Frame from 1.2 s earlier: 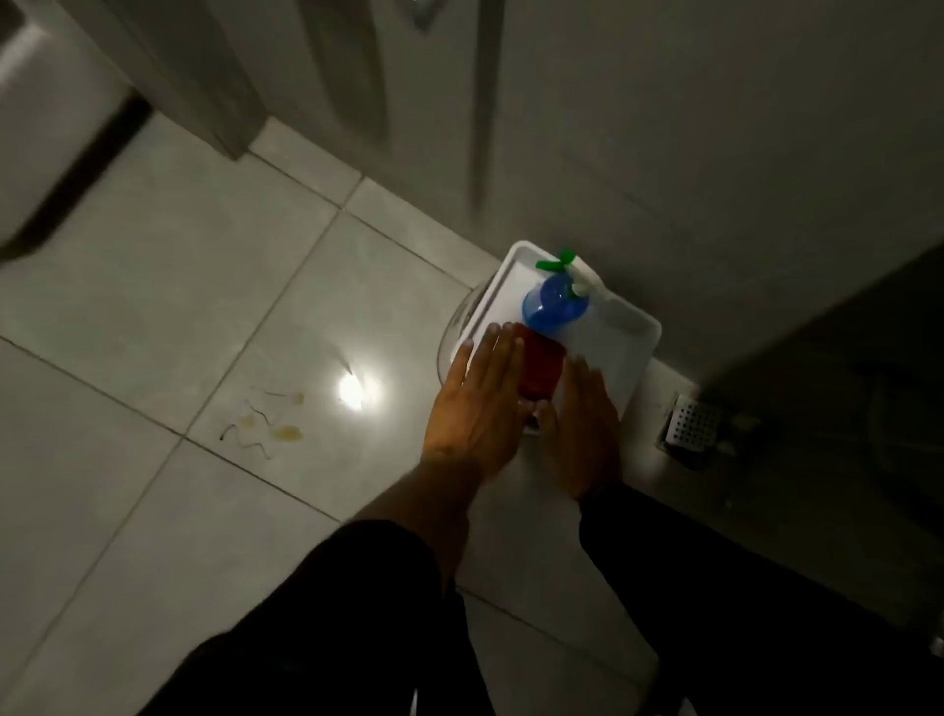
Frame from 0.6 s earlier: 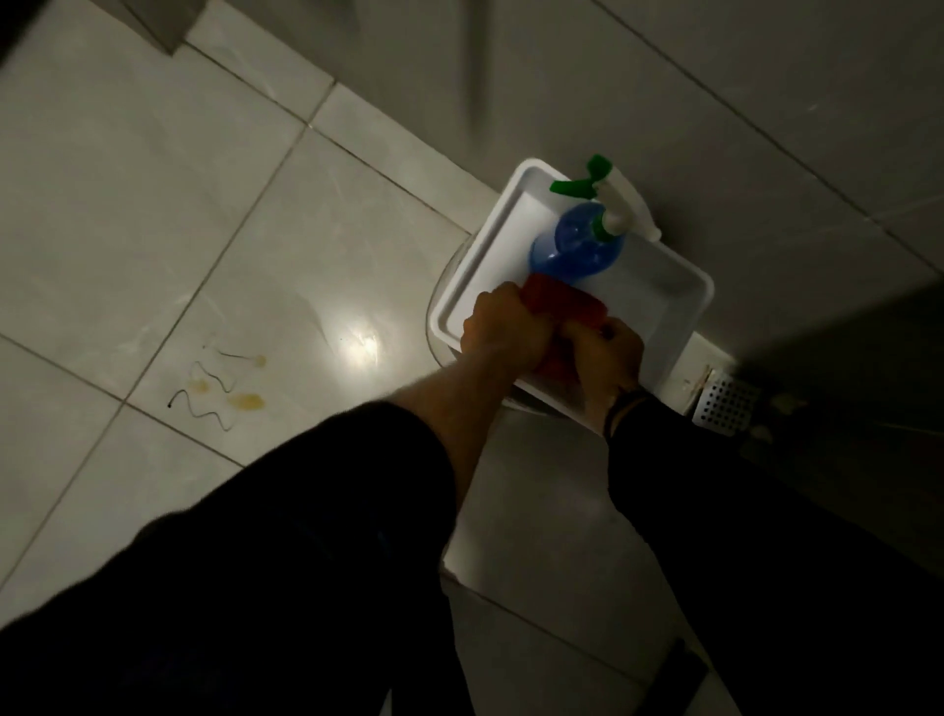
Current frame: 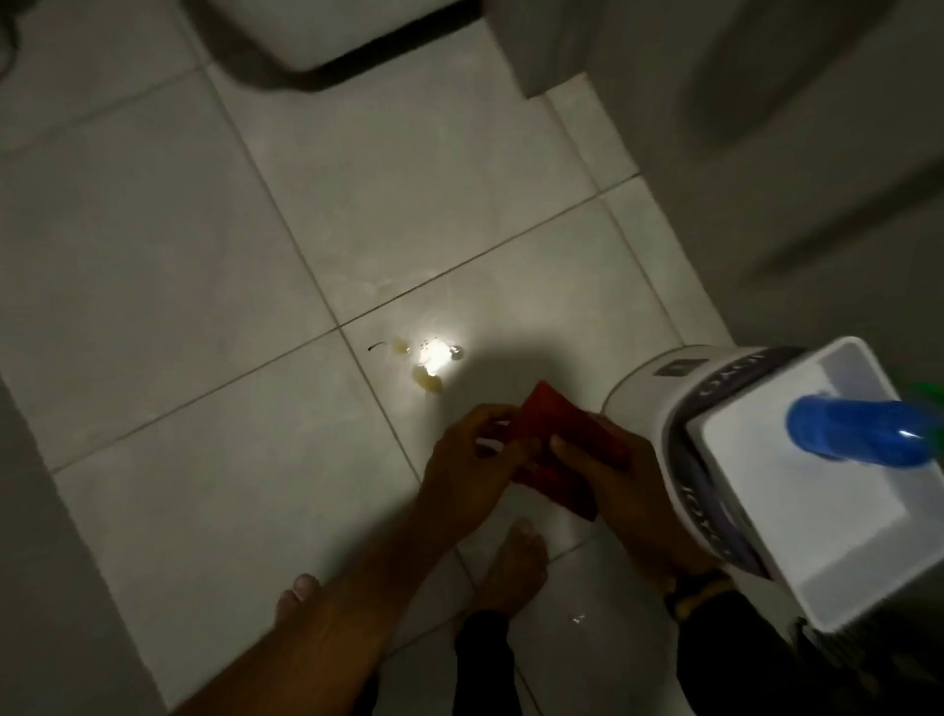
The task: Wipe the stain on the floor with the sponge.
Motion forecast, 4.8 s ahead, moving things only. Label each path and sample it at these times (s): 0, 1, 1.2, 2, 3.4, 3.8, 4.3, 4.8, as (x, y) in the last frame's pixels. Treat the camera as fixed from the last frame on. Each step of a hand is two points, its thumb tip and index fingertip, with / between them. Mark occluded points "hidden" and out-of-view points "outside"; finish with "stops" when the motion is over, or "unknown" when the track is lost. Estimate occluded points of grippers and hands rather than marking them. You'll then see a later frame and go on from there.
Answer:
red sponge cloth: (561, 447) (384, 397) (367, 342) (441, 314) (457, 297) (357, 388) (339, 340) (471, 315)
left hand: (536, 438)/(529, 415) (337, 404)/(317, 374) stops
right hand: (554, 438)/(550, 417) (383, 416)/(376, 380) (363, 364)/(358, 325) (438, 334)/(449, 299) (450, 315)/(466, 279) (352, 405)/(344, 377) (339, 367)/(334, 338) (461, 328)/(486, 298)

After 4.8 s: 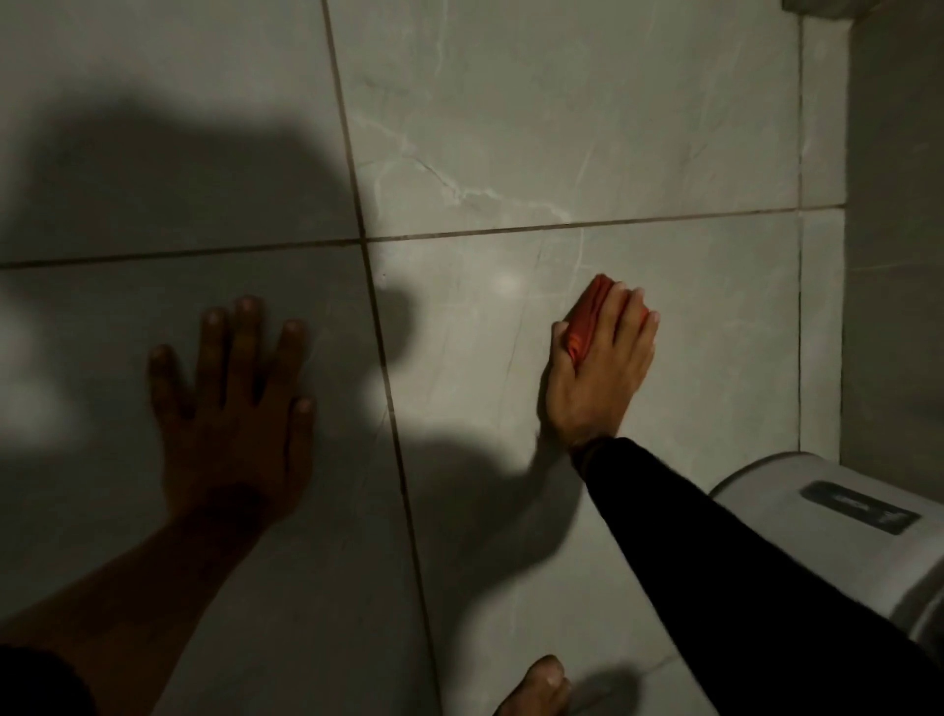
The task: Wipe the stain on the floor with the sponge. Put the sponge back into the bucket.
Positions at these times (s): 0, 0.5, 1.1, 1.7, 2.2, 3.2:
red sponge cloth: (599, 319) (573, 265) (475, 381) (547, 431) (408, 564) outside
left hand: (297, 400)/(281, 322) (295, 403)/(279, 325) (293, 403)/(277, 324) (294, 403)/(277, 325) (303, 415)/(282, 334) outside
right hand: (567, 332)/(626, 298) (522, 285)/(596, 249) (418, 389)/(479, 320) (520, 436)/(557, 383) (394, 578)/(384, 540) outside

